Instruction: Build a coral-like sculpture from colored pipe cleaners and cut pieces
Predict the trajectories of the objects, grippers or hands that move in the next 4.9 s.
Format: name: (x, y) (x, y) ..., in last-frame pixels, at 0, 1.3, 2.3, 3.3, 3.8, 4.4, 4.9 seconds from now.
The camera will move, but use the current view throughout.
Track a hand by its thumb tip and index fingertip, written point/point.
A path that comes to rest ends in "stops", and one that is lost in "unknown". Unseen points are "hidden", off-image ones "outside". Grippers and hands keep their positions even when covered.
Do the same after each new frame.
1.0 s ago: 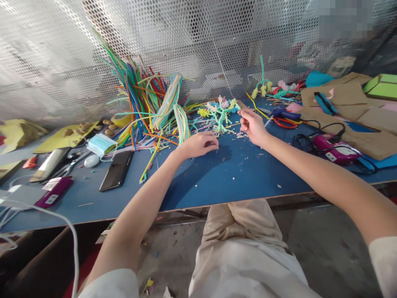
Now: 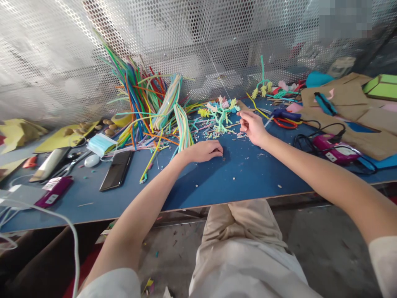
mint green pipe cleaner: hidden hidden hidden (234, 99) (230, 104) (247, 120) (253, 143)
left hand: (223, 154)/(221, 157) (219, 144)/(216, 144) (215, 134)/(218, 132) (218, 135)/(217, 134) (219, 138)/(219, 135) (216, 134)/(218, 134) (218, 136)/(218, 138)
right hand: (239, 113)/(239, 115) (230, 132)/(229, 134) (219, 132)/(219, 134) (222, 136)/(221, 137) (221, 136)/(223, 140) (221, 136)/(221, 137) (225, 138)/(222, 138)

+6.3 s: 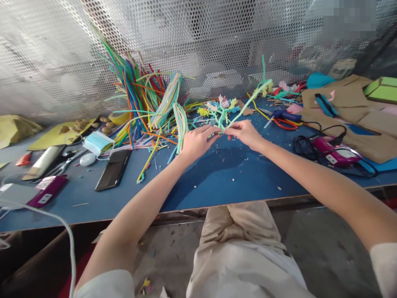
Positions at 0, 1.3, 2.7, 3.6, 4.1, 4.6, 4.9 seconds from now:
mint green pipe cleaner: (247, 103) (233, 110) (230, 126) (224, 123) (229, 102) (228, 103) (242, 97)
right hand: (222, 132)/(224, 137) (222, 135)/(223, 136) (224, 137)/(225, 139) (222, 133)/(223, 133) (221, 134)/(222, 132) stops

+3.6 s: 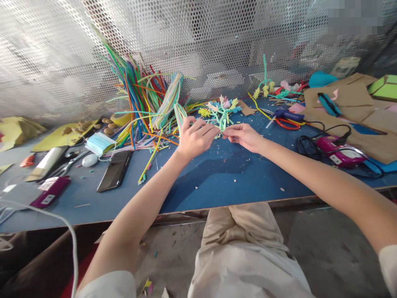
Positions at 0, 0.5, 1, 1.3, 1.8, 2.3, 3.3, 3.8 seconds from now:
mint green pipe cleaner: (226, 123) (230, 101) (230, 102) (243, 96) (253, 109) (247, 150) (245, 101) (249, 107)

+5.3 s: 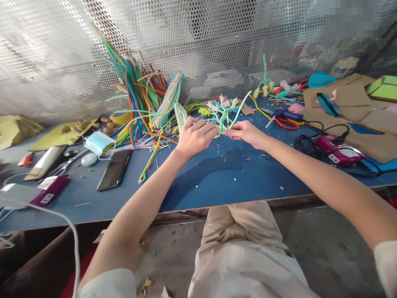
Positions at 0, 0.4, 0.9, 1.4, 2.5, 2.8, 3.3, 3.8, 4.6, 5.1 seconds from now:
mint green pipe cleaner: (239, 110) (236, 121) (240, 113) (245, 145) (232, 134) (237, 108) (239, 149) (239, 132) (252, 127) (233, 111)
left hand: (214, 133)/(219, 133) (213, 134)/(223, 134) (217, 134)/(220, 133) (215, 133)/(217, 134) (215, 130)/(217, 130) (220, 136)/(222, 131) (218, 133)/(220, 137) (223, 136)/(223, 133) (222, 142)/(224, 141) (220, 144)/(225, 139)
right hand: (222, 133)/(228, 137) (225, 133)/(235, 135) (224, 134)/(228, 139) (227, 134)/(223, 136) (226, 131)/(225, 132) (223, 130)/(228, 137) (229, 132)/(222, 134) (230, 132)/(228, 134) (227, 142)/(228, 143) (229, 138)/(228, 139)

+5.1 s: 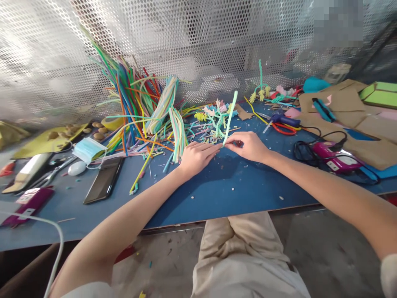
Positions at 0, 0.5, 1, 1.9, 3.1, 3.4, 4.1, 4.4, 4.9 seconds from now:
mint green pipe cleaner: (230, 118) (249, 160) (248, 169) (244, 171) (231, 144) (231, 141) (251, 142) (248, 165) (244, 126)
left hand: (218, 152)/(222, 146) (216, 151)/(224, 145) (218, 153)/(225, 148) (217, 152)/(220, 148) (211, 152)/(221, 150) (211, 152)/(219, 152) (214, 153)/(215, 155) (213, 151)/(214, 156) (216, 152)/(217, 145)
right hand: (227, 146)/(225, 147) (227, 144)/(223, 145) (228, 145)/(227, 148) (227, 146)/(226, 147) (226, 154)/(234, 157) (224, 155)/(228, 158) (225, 153)/(225, 155) (226, 152)/(224, 153) (224, 147)/(228, 152)

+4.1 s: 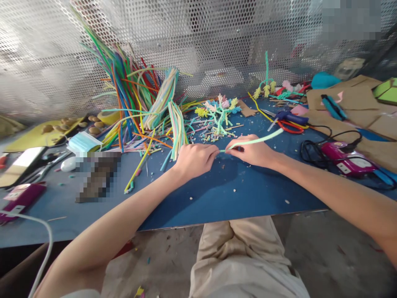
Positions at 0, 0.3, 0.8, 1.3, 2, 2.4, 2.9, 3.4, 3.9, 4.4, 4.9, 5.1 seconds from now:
mint green pipe cleaner: (256, 141) (252, 166) (250, 123) (244, 127) (239, 111) (240, 172) (245, 111) (233, 127) (249, 121) (261, 156) (240, 131) (255, 157)
left hand: (216, 152)/(216, 154) (214, 149)/(215, 155) (217, 150)/(219, 143) (215, 146)/(214, 145) (214, 145)/(213, 144) (215, 145)/(215, 147) (215, 147)/(216, 140) (211, 150)/(223, 149) (215, 148)/(218, 147) (217, 149)/(219, 149) stops
right hand: (227, 152)/(227, 154) (228, 150)/(226, 152) (226, 146)/(230, 151) (226, 147)/(229, 151) (226, 144)/(226, 146) (231, 149)/(226, 147) (229, 143)/(230, 147) (227, 154)/(233, 157) (226, 149)/(225, 150) (230, 152)/(226, 150) (226, 150)/(220, 147) (228, 151)/(221, 149)

